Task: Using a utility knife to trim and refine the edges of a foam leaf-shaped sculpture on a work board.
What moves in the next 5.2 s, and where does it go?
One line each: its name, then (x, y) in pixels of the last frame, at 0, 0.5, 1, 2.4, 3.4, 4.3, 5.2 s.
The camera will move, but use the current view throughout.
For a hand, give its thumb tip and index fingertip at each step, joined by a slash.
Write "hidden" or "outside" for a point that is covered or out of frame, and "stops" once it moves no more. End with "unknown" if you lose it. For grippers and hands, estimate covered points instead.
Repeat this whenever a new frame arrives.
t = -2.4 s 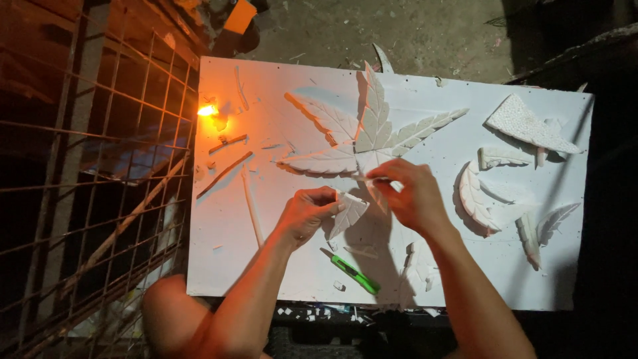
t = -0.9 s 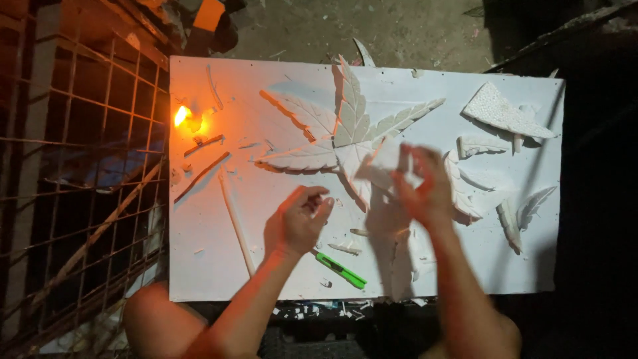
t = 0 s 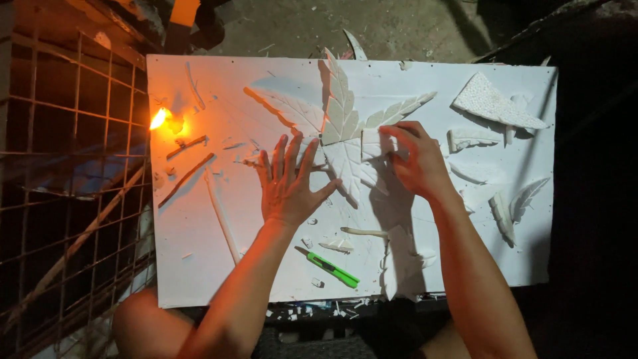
short foam leaflet with square base: (376, 144) (376, 144) (374, 143) (393, 145) stops
long serrated foam leaflet: (401, 261) (401, 261) (401, 261) (401, 261) (361, 215) (312, 185) (318, 176)
left hand: (340, 182)/(317, 138) (339, 182)/(315, 137) (339, 181)/(318, 138) (319, 189)/(320, 189) (350, 249)/(346, 220) (297, 201)/(295, 182) (310, 207)/(304, 183)
right hand: (387, 154)/(383, 131) (387, 157)/(381, 134) (385, 156)/(380, 133) (425, 251)/(430, 234) (346, 221)/(386, 191) (376, 197)/(392, 180) (374, 194)/(381, 183)

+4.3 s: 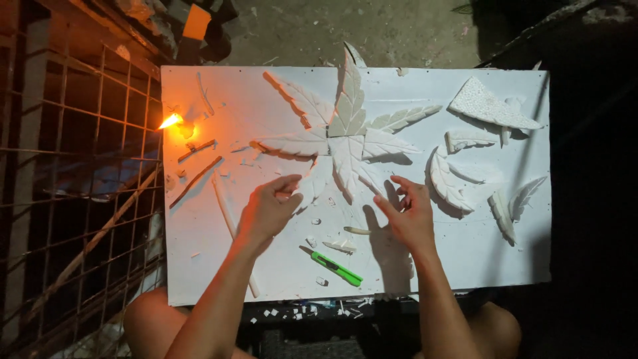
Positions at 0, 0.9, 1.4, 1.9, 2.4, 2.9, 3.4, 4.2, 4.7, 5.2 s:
long serrated foam leaflet: (314, 182) (320, 172) (327, 176) (320, 188) (320, 188) (320, 197) (327, 198) (328, 193) (328, 189) (327, 197)
left hand: (300, 199)/(298, 182) (312, 204)/(307, 182) (322, 205)/(315, 185) (320, 196)/(312, 172) (307, 177)/(310, 155) (307, 176)/(318, 162) (302, 175)/(317, 159) stops
right hand: (376, 196)/(391, 180) (374, 193)/(380, 183) (383, 198)/(388, 186) (383, 197)/(389, 184) (353, 209)/(360, 194) (326, 202)/(334, 190) (338, 199)/(340, 185) (323, 204)/(341, 180) (325, 203)/(340, 180) (330, 204)/(342, 179)

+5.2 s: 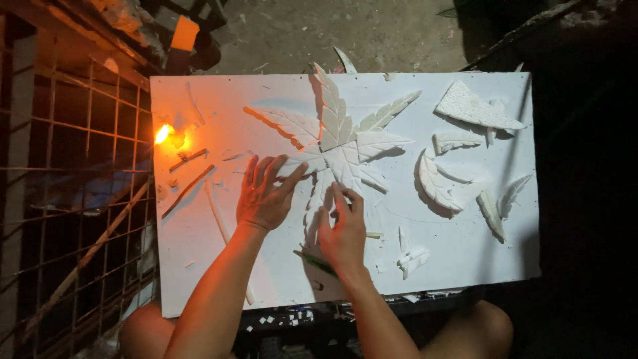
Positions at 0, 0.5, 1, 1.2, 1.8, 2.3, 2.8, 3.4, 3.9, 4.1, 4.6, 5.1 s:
curved foam leaflet: (434, 183) (431, 178) (378, 188) (368, 187) (400, 209) (394, 213) (394, 213) (394, 213) (394, 213) (401, 215) (448, 237) (448, 237)
small veined foam leaflet: (471, 190) (471, 190) (471, 190) (471, 190) (471, 190) (450, 174) (384, 178) (375, 181) (380, 182) (380, 182) (377, 177) (390, 180)
thin foam offcut: (456, 173) (456, 173) (456, 173) (456, 173) (456, 173) (440, 165) (448, 171) (450, 183) stops
right hand: (322, 209)/(334, 183) (439, 194)/(455, 178) (381, 208)/(389, 189) (375, 210)/(380, 189) (401, 232)/(413, 208) (443, 175)/(447, 164) (405, 183)/(417, 178) (389, 199)/(395, 189) (381, 212)/(407, 184) (393, 224)/(418, 192) (392, 197)/(395, 176) (397, 202)/(402, 186)

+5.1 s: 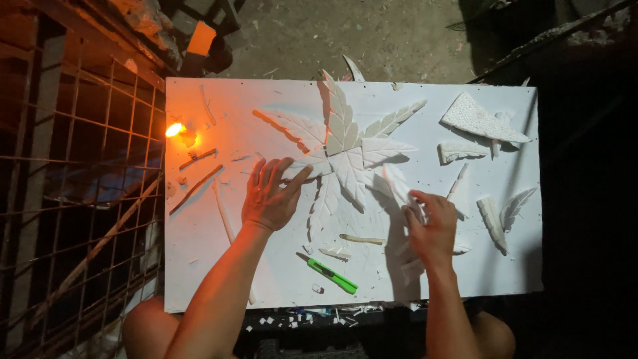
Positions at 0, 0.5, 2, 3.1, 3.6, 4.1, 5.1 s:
small veined foam leaflet: (398, 186) (398, 191) (381, 193) (380, 191) (407, 190) (382, 189) (438, 182)
left hand: (298, 180)/(311, 166) (298, 180)/(307, 167) (292, 183)/(297, 176) stops
right hand: (404, 209)/(410, 193) (401, 217)/(409, 199) (387, 216)/(391, 196) (388, 214)/(391, 194) (407, 215)/(415, 195) (386, 212)/(393, 192) (433, 203)/(445, 190)

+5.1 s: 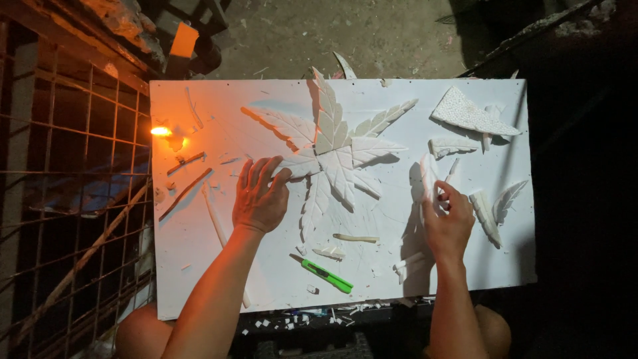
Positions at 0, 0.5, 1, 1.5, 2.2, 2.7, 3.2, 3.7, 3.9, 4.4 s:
small veined foam leaflet: (429, 177) (385, 195) (370, 193) (389, 200) (374, 191) (379, 190) (379, 180) stops
right hand: (425, 198)/(436, 185) (387, 217)/(397, 197) (372, 215)/(378, 194) (385, 224)/(398, 203) (379, 214)/(387, 194) (382, 211)/(390, 190) (384, 196)/(389, 175) (384, 200)/(392, 178) (384, 203)/(393, 179) (395, 207)/(398, 179)

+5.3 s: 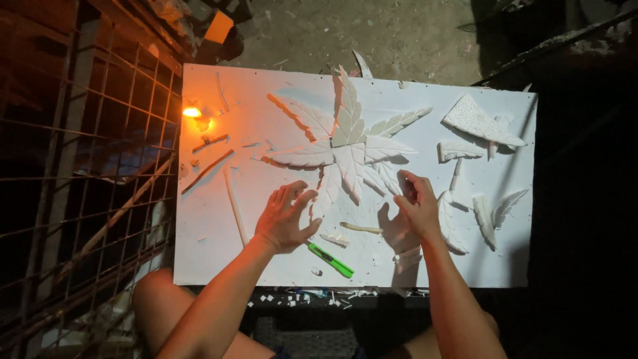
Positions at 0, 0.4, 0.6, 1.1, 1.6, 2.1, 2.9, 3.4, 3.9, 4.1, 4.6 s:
right hand: (396, 199)/(402, 175) (394, 198)/(402, 175) (393, 199)/(400, 174) (391, 198)/(399, 175) (390, 197)/(399, 177) (393, 191)/(398, 180) (391, 195)/(399, 183) (396, 192)/(403, 180) (404, 185)/(407, 173) (403, 185)/(408, 173) (397, 184)/(406, 171)

